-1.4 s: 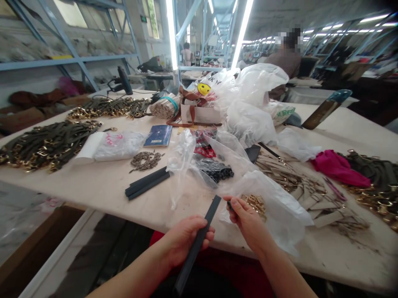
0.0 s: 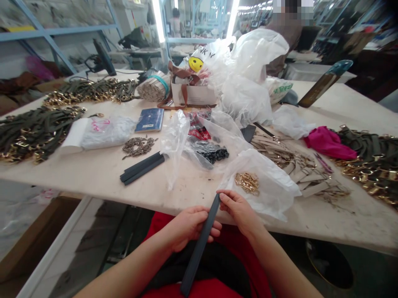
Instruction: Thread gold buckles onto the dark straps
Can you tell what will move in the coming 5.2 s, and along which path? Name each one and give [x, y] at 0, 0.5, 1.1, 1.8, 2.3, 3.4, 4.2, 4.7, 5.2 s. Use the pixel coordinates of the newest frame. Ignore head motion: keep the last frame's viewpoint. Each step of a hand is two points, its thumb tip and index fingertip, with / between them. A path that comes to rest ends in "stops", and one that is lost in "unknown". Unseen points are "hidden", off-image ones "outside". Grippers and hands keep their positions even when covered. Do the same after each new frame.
dark leather strap: [203, 239] [202, 244] [205, 233] [210, 213] [211, 207] [209, 199] [207, 201] stops
gold buckle: hidden hidden hidden hidden hidden hidden [216, 208] [214, 203] [220, 195]
left hand: [212, 215]/[217, 216] [214, 212]/[223, 216] [217, 222]/[215, 220] [208, 220]/[209, 212] [207, 212]/[211, 213] [210, 202]/[208, 211] [216, 206]/[213, 210] [211, 206]/[211, 208] [206, 205]/[208, 215]
right hand: [221, 195]/[217, 193] [221, 197]/[217, 195] [221, 196]/[219, 195] [223, 197]/[221, 197] [224, 199]/[221, 197] [248, 185]/[247, 184] [217, 203]/[211, 200] [212, 206]/[210, 196] [222, 197]/[221, 193]

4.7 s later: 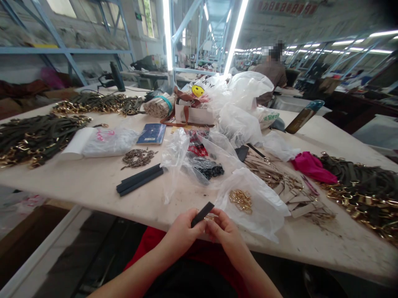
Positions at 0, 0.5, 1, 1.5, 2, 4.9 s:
dark leather strap: [200, 216] [203, 217] [210, 224] [209, 225] [210, 225] hidden
gold buckle: [210, 219] [215, 211] [205, 225] [207, 233] [203, 228] hidden
left hand: [206, 221]/[206, 223] [202, 220]/[203, 231] [209, 231]/[208, 235] [210, 230]/[205, 238] [211, 233]/[202, 238] unknown
right hand: [208, 221]/[206, 211] [218, 213]/[216, 208] [211, 223]/[210, 227] [213, 219]/[209, 228] [209, 226]/[213, 233] unknown

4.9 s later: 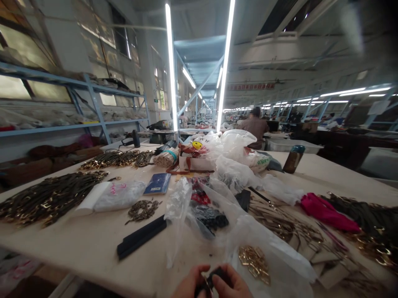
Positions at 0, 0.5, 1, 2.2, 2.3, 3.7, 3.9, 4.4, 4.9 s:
dark leather strap: hidden [205, 290] outside outside outside [191, 255] stops
dark leather strap: hidden hidden hidden hidden hidden outside outside [206, 250] [188, 274]
gold buckle: hidden [217, 291] [227, 288] hidden hidden hidden hidden [213, 257] [213, 257]

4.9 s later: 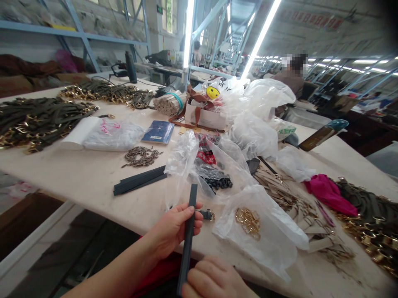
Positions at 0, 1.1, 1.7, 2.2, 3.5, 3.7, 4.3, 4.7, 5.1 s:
dark leather strap: [188, 236] [189, 246] [200, 226] [208, 233] [204, 233] [207, 235] [208, 240] [218, 244] [218, 248]
gold buckle: hidden hidden hidden hidden [217, 241] [218, 240] [227, 235] [224, 240] [214, 257]
small black keeper loop: hidden hidden [219, 216] [215, 229] hidden hidden hidden hidden hidden
left hand: [195, 210]/[201, 207] [201, 228]/[204, 228] [203, 230]/[204, 237] [208, 239]/[211, 242] [214, 241]/[214, 243] [215, 243]/[217, 244] [207, 246]/[205, 255] [213, 254]/[208, 266] [215, 257]/[208, 264]
right hand: [188, 290]/[190, 292] [224, 184]/[222, 185] [223, 216]/[219, 214] [214, 229]/[212, 227] [217, 250]/[212, 239] [214, 248]/[213, 236] [229, 239]/[227, 234] [225, 241]/[226, 242] [221, 245]/[214, 252]

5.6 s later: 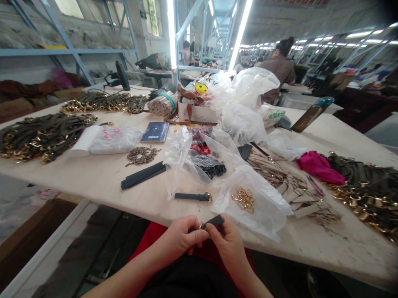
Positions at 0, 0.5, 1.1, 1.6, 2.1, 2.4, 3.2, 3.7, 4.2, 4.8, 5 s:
dark leather strap: [210, 223] [200, 211] [201, 195] [204, 213] [204, 220] [199, 221] [206, 240] [202, 241] [203, 250] [204, 247] [204, 225]
gold buckle: [203, 226] [190, 211] hidden hidden [201, 217] [205, 218] [220, 241] [218, 240] [218, 251] [221, 250] [215, 229]
small black keeper loop: hidden hidden [213, 188] [208, 212] hidden hidden hidden hidden hidden hidden hidden
left hand: [209, 233]/[200, 237] [200, 212]/[201, 214] [201, 195]/[200, 199] [208, 215]/[206, 220] [201, 221]/[205, 209] [203, 221]/[197, 216] [209, 250]/[209, 239] [202, 246]/[200, 255] [203, 255]/[199, 269] [209, 253]/[201, 270] [206, 227]/[198, 240]
right hand: [208, 224]/[211, 230] [217, 178]/[216, 181] [210, 191]/[214, 192] [211, 209]/[208, 209] [215, 210]/[207, 218] [205, 221]/[204, 222] [212, 241]/[209, 243] [209, 236]/[205, 233] [208, 249]/[202, 243] [210, 246]/[202, 233] [206, 225]/[201, 213]

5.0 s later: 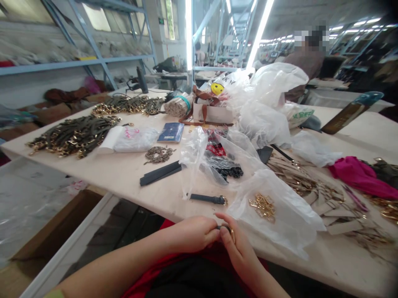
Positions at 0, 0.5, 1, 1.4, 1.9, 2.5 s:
dark leather strap: [219, 228] [205, 198] stops
dark leather strap: hidden [164, 165] [160, 164] [205, 239] [210, 229] [205, 202]
left hand: [223, 231]/[215, 243] [167, 168]/[168, 169] [161, 167]/[162, 166] [218, 231]/[221, 228] [218, 231]/[221, 229] [155, 161]/[157, 162]
right hand: [223, 229]/[217, 216] [216, 199]/[220, 188] [221, 199]/[222, 187] [226, 189]/[226, 198] [235, 192]/[234, 201] [230, 201]/[232, 202]

